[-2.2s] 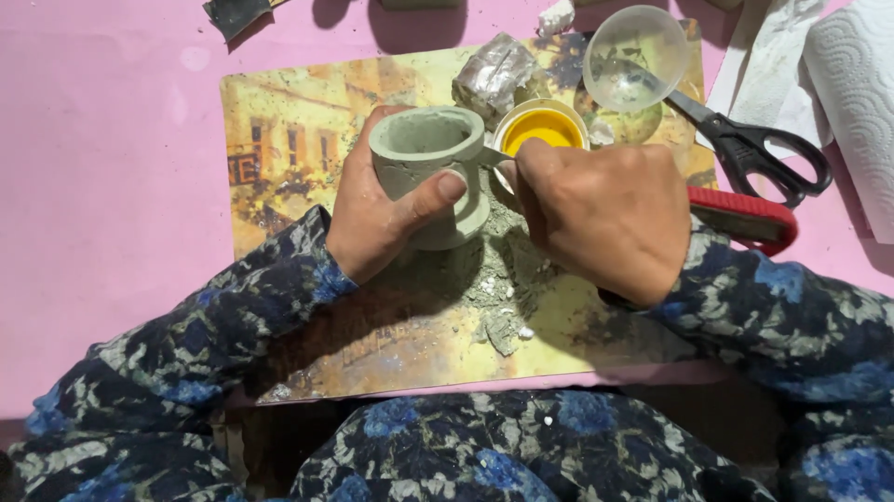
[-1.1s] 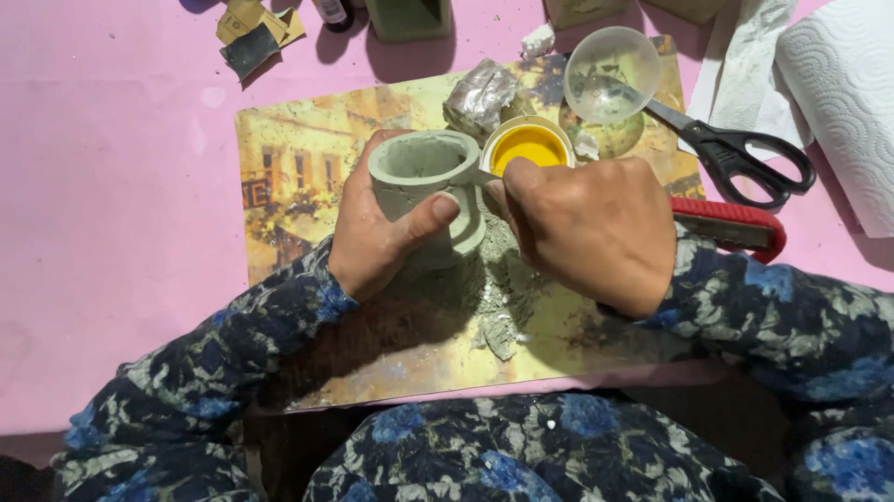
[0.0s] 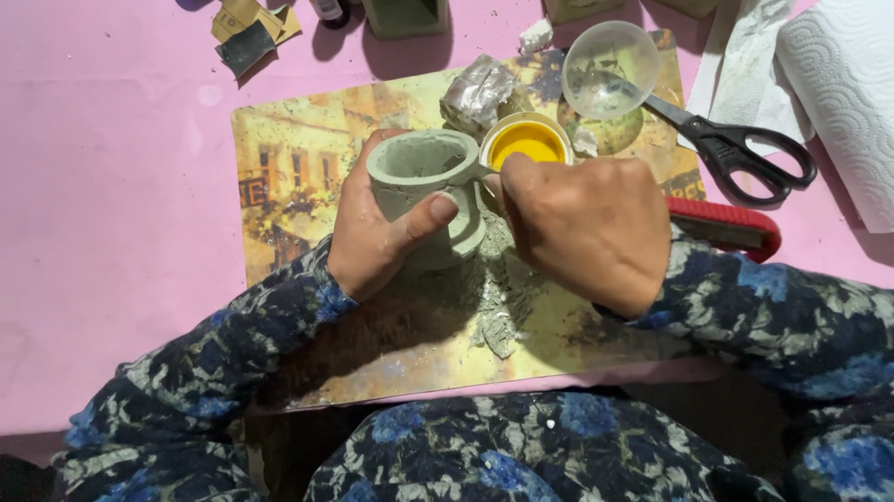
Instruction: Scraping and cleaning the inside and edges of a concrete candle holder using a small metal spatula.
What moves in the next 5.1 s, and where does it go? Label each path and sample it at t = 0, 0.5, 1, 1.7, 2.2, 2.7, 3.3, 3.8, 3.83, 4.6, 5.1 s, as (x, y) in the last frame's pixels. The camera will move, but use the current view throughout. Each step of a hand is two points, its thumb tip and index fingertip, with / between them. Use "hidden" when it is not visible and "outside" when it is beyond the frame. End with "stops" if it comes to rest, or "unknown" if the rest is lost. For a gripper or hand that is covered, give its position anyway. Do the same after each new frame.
round gray concrete candle holder: (426, 195) (423, 193) (422, 192) (419, 190) (417, 192) (420, 192) (419, 194) (416, 191) stops
red-handled utility knife: (679, 216) (675, 225) (675, 232) (674, 232) (667, 234) (673, 226) (665, 235) (667, 233) (666, 236) (665, 230) (670, 226)
left hand: (450, 204)/(428, 145) (448, 201)/(427, 144) (448, 196)/(424, 145) (446, 195)/(420, 145) (442, 194)/(417, 144) (440, 195)/(420, 145) (443, 197)/(416, 143) (440, 194)/(410, 139) stops
right hand: (490, 184)/(533, 200) (490, 202)/(533, 217) (496, 212)/(533, 221) (491, 198)/(531, 219) (493, 210)/(530, 224) (489, 191)/(532, 206) (489, 216)/(522, 220) (491, 215)/(523, 217) (490, 213)/(525, 219) (484, 200)/(527, 213) (488, 187)/(533, 206)

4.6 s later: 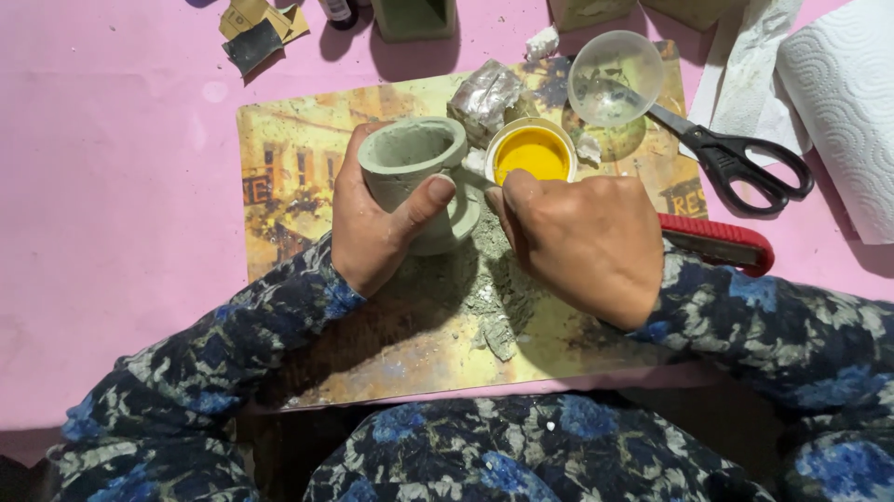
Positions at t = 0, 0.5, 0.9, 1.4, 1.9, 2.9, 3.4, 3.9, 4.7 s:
round gray concrete candle holder: (418, 183) (419, 184) (417, 184) (421, 188) (420, 186) (424, 189) stops
left hand: (446, 186)/(416, 133) (446, 186)/(419, 135) (443, 189)/(413, 135) (448, 194)/(420, 140) (445, 186)/(421, 138) (450, 196)/(422, 142) (448, 197)/(424, 141) (452, 209)/(430, 150) (446, 208)/(425, 145)
right hand: (491, 199)/(533, 213) (495, 186)/(539, 206) (485, 194)/(530, 211) (493, 185)/(534, 202) (488, 203)/(535, 221) (495, 186)/(531, 198) (488, 195)/(530, 211) (494, 208)/(526, 211) (489, 220)/(523, 222)

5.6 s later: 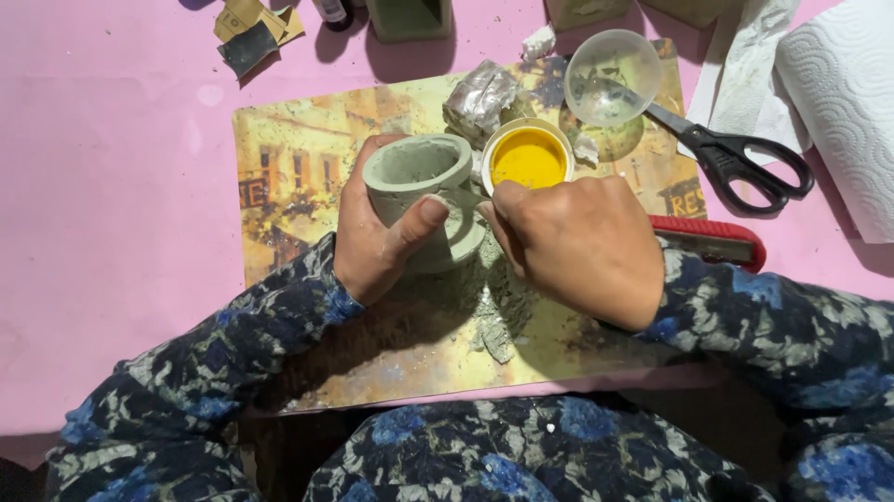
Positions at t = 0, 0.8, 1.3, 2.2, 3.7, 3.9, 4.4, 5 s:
right hand: (486, 212)/(521, 220) (480, 201)/(522, 214) (487, 189)/(527, 202) (485, 201)/(521, 210) (491, 214)/(517, 219) (489, 201)/(520, 209) (495, 222)/(515, 213) (487, 207)/(526, 215)

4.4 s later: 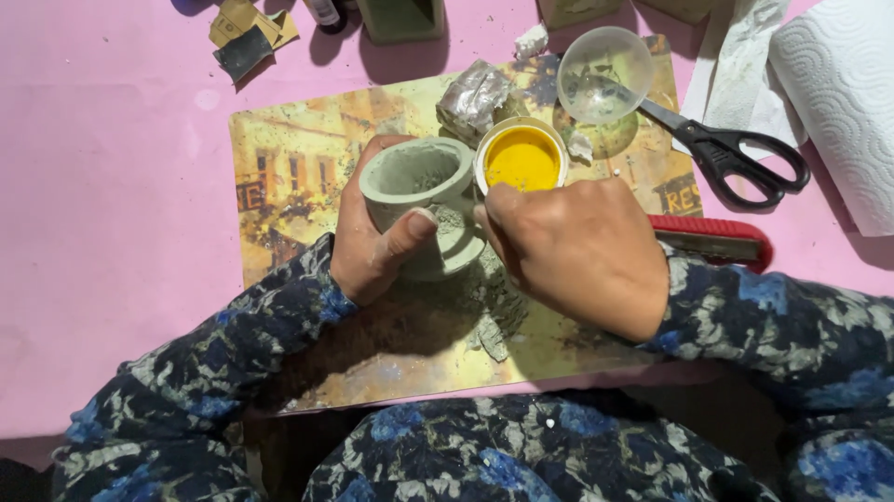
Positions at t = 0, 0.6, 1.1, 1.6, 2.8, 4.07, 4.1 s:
round gray concrete candle holder: (420, 204) (422, 204) (426, 210) (425, 207) (430, 211) (437, 226) (437, 227)
red-handled utility knife: (665, 234) (667, 231) (661, 233) (669, 233) (670, 234) (641, 197) (637, 197)
left hand: (426, 222)/(423, 149) (429, 225)/(428, 148) (430, 228)/(429, 155) (430, 225)/(430, 152) (435, 229)/(435, 155) (471, 268)/(422, 149) (472, 269)/(426, 151)
right hand: (489, 223)/(509, 214) (481, 208)/(520, 216) (489, 219)/(514, 224) (486, 212)/(520, 215) (493, 224)/(520, 223) (494, 214)/(493, 191) (493, 218)/(492, 192)

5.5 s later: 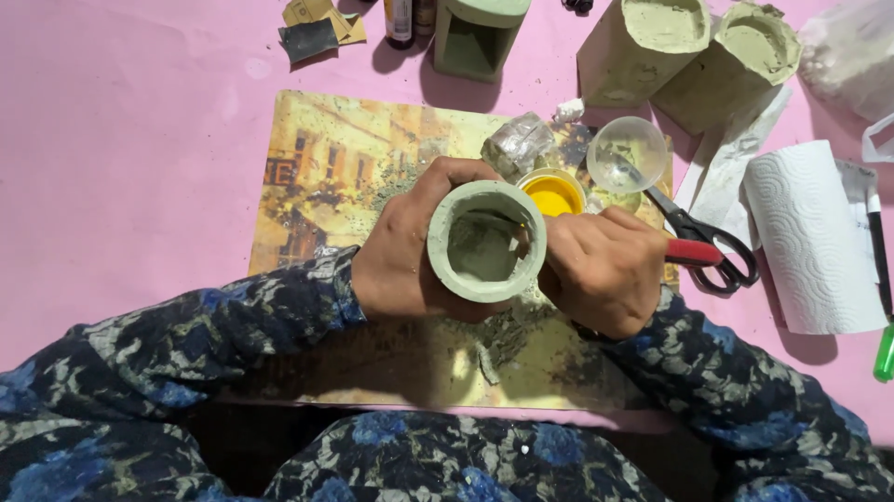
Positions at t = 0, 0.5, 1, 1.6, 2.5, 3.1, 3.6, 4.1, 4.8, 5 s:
red-handled utility knife: (669, 250) (671, 259) (662, 259) (668, 259) (656, 269) (661, 256) (651, 256) (666, 252) stops
right hand: (531, 246)/(538, 230) (536, 257)/(543, 245) (533, 256)/(543, 247) (525, 254)/(541, 248) (513, 254)/(532, 252) (529, 251)/(531, 238) (521, 257)/(528, 239) (527, 245)/(540, 245) (522, 252)/(543, 247) (536, 256)/(549, 252)

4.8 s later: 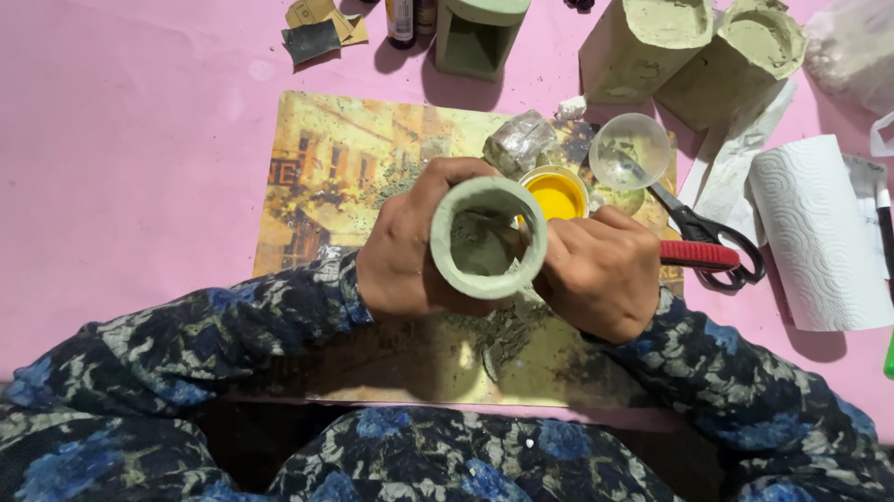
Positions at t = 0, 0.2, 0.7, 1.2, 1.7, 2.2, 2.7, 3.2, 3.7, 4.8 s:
red-handled utility knife: (666, 252) (665, 252) (677, 251) (673, 249) (659, 249) (656, 248) (679, 248) (683, 231) (664, 248) (666, 258)
right hand: (523, 250)/(544, 245) (537, 254)/(550, 249) (531, 250)/(540, 235) (533, 245)/(545, 239) (520, 239)/(536, 233) (521, 253)/(534, 239) (531, 237)/(554, 239) (537, 221)/(553, 214) (524, 246)/(527, 226) (526, 254)/(542, 244)

